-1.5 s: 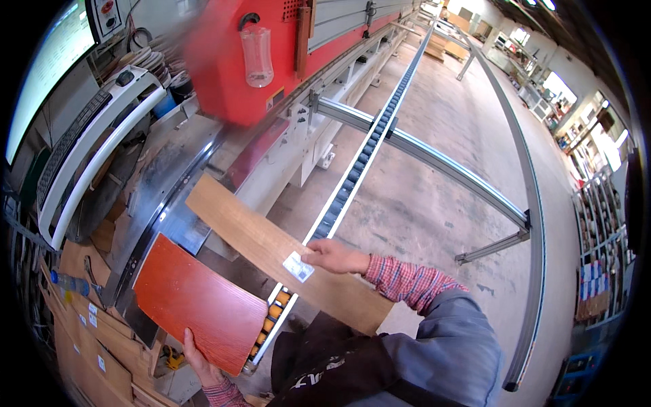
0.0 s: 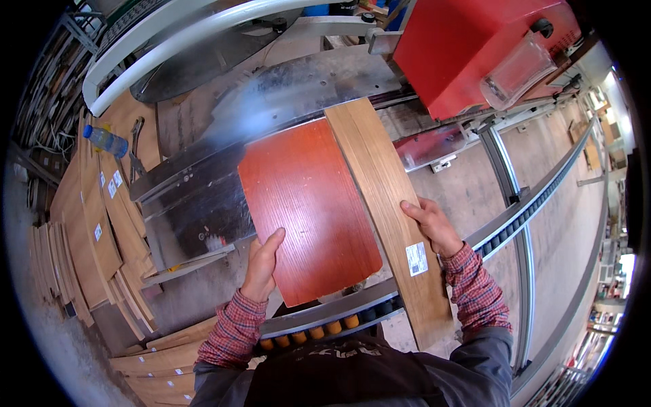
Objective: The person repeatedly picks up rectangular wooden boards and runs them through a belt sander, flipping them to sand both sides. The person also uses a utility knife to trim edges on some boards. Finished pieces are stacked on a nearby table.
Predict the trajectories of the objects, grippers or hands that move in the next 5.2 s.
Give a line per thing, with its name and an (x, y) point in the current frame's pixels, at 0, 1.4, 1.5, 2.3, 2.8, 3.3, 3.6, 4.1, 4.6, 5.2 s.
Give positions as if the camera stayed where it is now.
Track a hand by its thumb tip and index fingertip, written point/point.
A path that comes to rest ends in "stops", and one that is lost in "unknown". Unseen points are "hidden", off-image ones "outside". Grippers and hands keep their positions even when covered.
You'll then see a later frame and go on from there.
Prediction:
red-orange rectangular board: (308, 212) (347, 194) (355, 191) (446, 165) (486, 160) (437, 225) (340, 288) (224, 357) (183, 281) (126, 235)
long oak plank with white label: (395, 214) (443, 181) (451, 180) (507, 170) (566, 183) (566, 183) (566, 183) (566, 183) hidden hidden
left hand: (281, 231)/(287, 220) (328, 208)/(331, 202) (338, 204)/(340, 198) (436, 155)/(432, 149) (477, 159)/(472, 158) (432, 255)/(431, 241) (325, 338)/(329, 320) (214, 389)/(218, 373) (232, 375)/(249, 377) (135, 356)/(145, 352)
right hand: (403, 202)/(395, 205) (443, 186)/(429, 188) (449, 183)/(435, 186) (499, 148)/(490, 154) (514, 190)/(523, 176) (491, 244)/(493, 222) (404, 308)/(391, 286) (262, 377)/(251, 358) (208, 318)/(206, 294) (123, 237)/(126, 229)

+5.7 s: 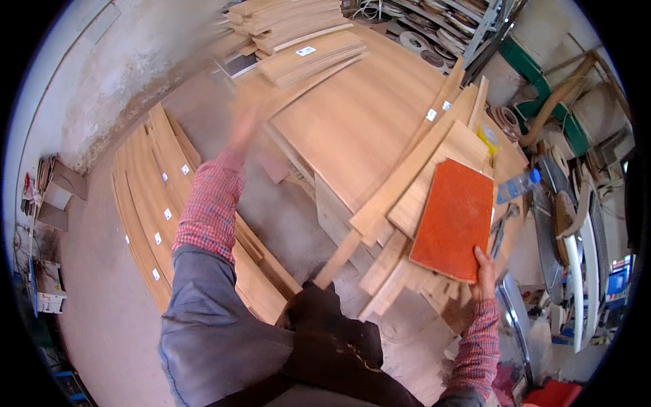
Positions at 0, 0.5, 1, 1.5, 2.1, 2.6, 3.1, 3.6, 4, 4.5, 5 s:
red-orange rectangular board: (455, 219) (451, 227) (458, 212) (458, 212) (458, 212) (458, 212) (440, 216) (424, 196) (453, 240) (472, 376) (481, 377)
short oak plank with white label: (308, 53) (308, 53) (310, 59) (332, 79) (365, 113) (471, 177) (491, 379) (462, 394) (468, 399) (480, 403) (487, 400)
left hand: (256, 101)/(256, 110) (261, 61)/(258, 69) (265, 72)/(266, 75) (300, 104)/(297, 105) (327, 144)/(324, 127) (363, 176)/(364, 161) (402, 215)/(393, 214) (393, 196)/(389, 191) (399, 248)/(403, 235) (443, 378)/(445, 370) (469, 375)/(466, 371)
right hand: (476, 248)/(472, 240) (472, 264)/(477, 265) (332, 99)/(339, 110) (327, 95)/(329, 102) (351, 137)/(357, 151) (467, 217)/(459, 206) (488, 390)/(484, 379) (469, 394)/(462, 388) (473, 403)/(466, 399) outside/(469, 404) (486, 406)/(477, 402)

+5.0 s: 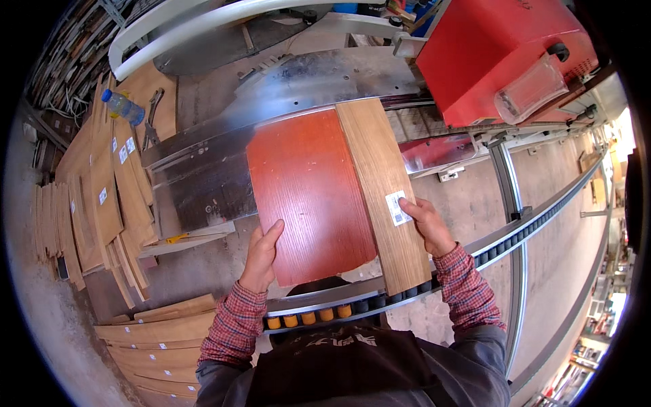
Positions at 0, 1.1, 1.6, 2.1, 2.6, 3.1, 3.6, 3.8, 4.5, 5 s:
red-orange rectangular board: (310, 198) (325, 184) (375, 175) (442, 176) (485, 161) (438, 259) (185, 348) (170, 374) (164, 373) (158, 368)
short oak plank with white label: (387, 193) (394, 181) (435, 177) (488, 176) (518, 167) (551, 180) hidden hidden hidden hidden
left hand: (279, 222)/(287, 216) (291, 220)/(300, 215) (344, 205)/(351, 203) (421, 180)/(422, 178) (480, 154)/(477, 153) (418, 275)/(418, 261) (197, 369)/(200, 356) (195, 392)/(194, 381) (194, 394)/(198, 387) (189, 393)/(191, 386)
right hand: (402, 199)/(393, 203) (416, 200)/(404, 201) (453, 187)/(440, 188) (495, 170)/(483, 174) (522, 152)/(518, 151) (526, 160)/(518, 151) (144, 246)/(149, 241) (102, 252)/(109, 244) (81, 233)/(78, 208) (75, 234)/(73, 209)

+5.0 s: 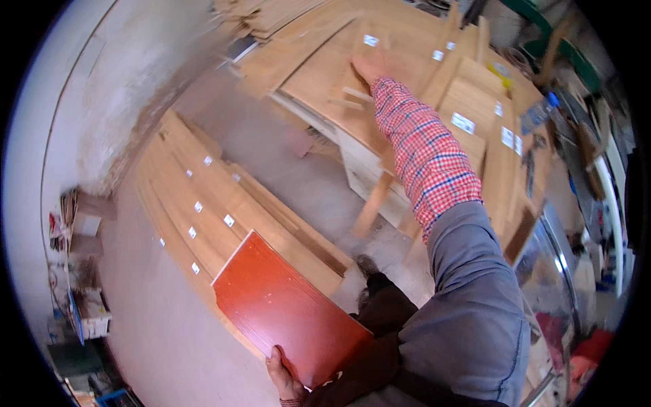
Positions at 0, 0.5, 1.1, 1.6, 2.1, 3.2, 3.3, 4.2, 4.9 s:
red-orange rectangular board: (288, 310) (358, 288) (506, 332) (521, 327) (529, 326) (534, 335) (536, 339) (540, 373) (531, 397)
short oak plank with white label: (366, 56) (542, 318) (524, 370) (530, 360) (535, 356) (536, 360) (536, 362) (538, 388) (548, 405)
left hand: (275, 349)/(276, 336) (311, 328)/(319, 304) (492, 333)/(492, 325) (514, 327)/(510, 322) (521, 324)/(518, 322) (528, 339)/(524, 337) (530, 342)/(526, 340) (542, 367)/(541, 364) (531, 392)/(528, 390)
right hand: (351, 61)/(375, 45) (504, 353)/(542, 328) (504, 386)/(528, 379) (524, 375)/(523, 365) (534, 369)/(527, 362) (535, 377)/(530, 370) (536, 379)/(531, 372) (544, 391)/(540, 387) unknown

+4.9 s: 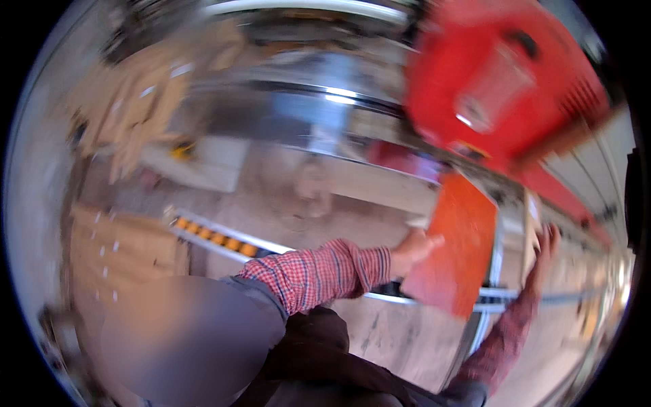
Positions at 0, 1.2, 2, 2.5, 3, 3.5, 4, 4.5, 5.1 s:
red-orange rectangular board: (458, 244) (118, 272) (108, 242) (116, 206) (207, 171) (245, 166) (280, 162) (288, 158) (307, 158)
short oak plank with white label: (122, 102) (122, 102) (126, 102) (144, 132) (309, 186) (319, 189) (341, 172) (344, 172) (371, 169)
left hand: (441, 236)/(440, 240) (112, 293)/(119, 290) (99, 261)/(107, 260) (95, 229)/(105, 221) (170, 176)/(185, 167) (211, 166)/(226, 163) (247, 162)/(258, 167) (254, 159)/(264, 163) (271, 161)/(281, 165)
right hand: (547, 233)/(548, 223) (122, 113)/(132, 98) (121, 99)/(131, 92) (159, 174)/(168, 132) (307, 213)/(329, 195) (327, 191)/(328, 191) (355, 183)/(351, 187) (355, 189)/(351, 191) (379, 196)/(374, 195)

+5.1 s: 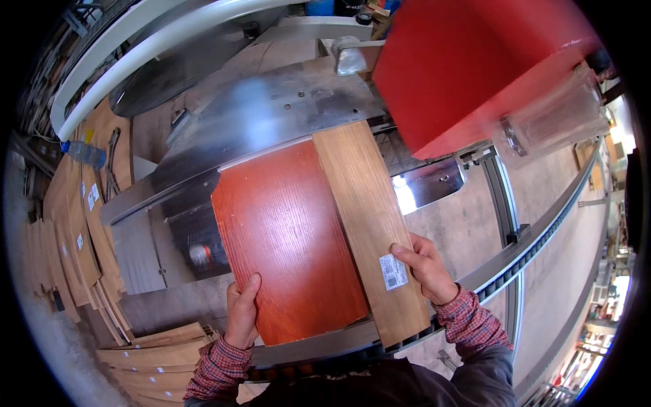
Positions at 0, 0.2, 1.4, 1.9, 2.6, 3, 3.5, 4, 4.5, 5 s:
red-orange rectangular board: (288, 242) (312, 234) (481, 178) (412, 332) outside outside (179, 405) (158, 400) (150, 379) (176, 316)
short oak plank with white label: (374, 229) (399, 222) (515, 175) (566, 209) hidden hidden hidden hidden hidden hidden
short oak plank with white label: (67, 256) (67, 256) (67, 256) (67, 256) (67, 256) (67, 256) (71, 249) (59, 284) (206, 363) (310, 308)
left hand: (255, 276)/(266, 267) (278, 268)/(289, 261) (467, 174)/(464, 174) (386, 352)/(387, 331) outside outside outside outside (147, 405)/(147, 387) (160, 359)/(161, 337)
right hand: (394, 248)/(384, 242) (417, 237)/(406, 234) (515, 159)/(515, 157) (537, 208)/(530, 193) (86, 298)/(81, 277) (77, 268)/(75, 247) (76, 262)/(70, 241) (58, 289)/(51, 264) (237, 361)/(235, 346) (297, 320)/(319, 287)

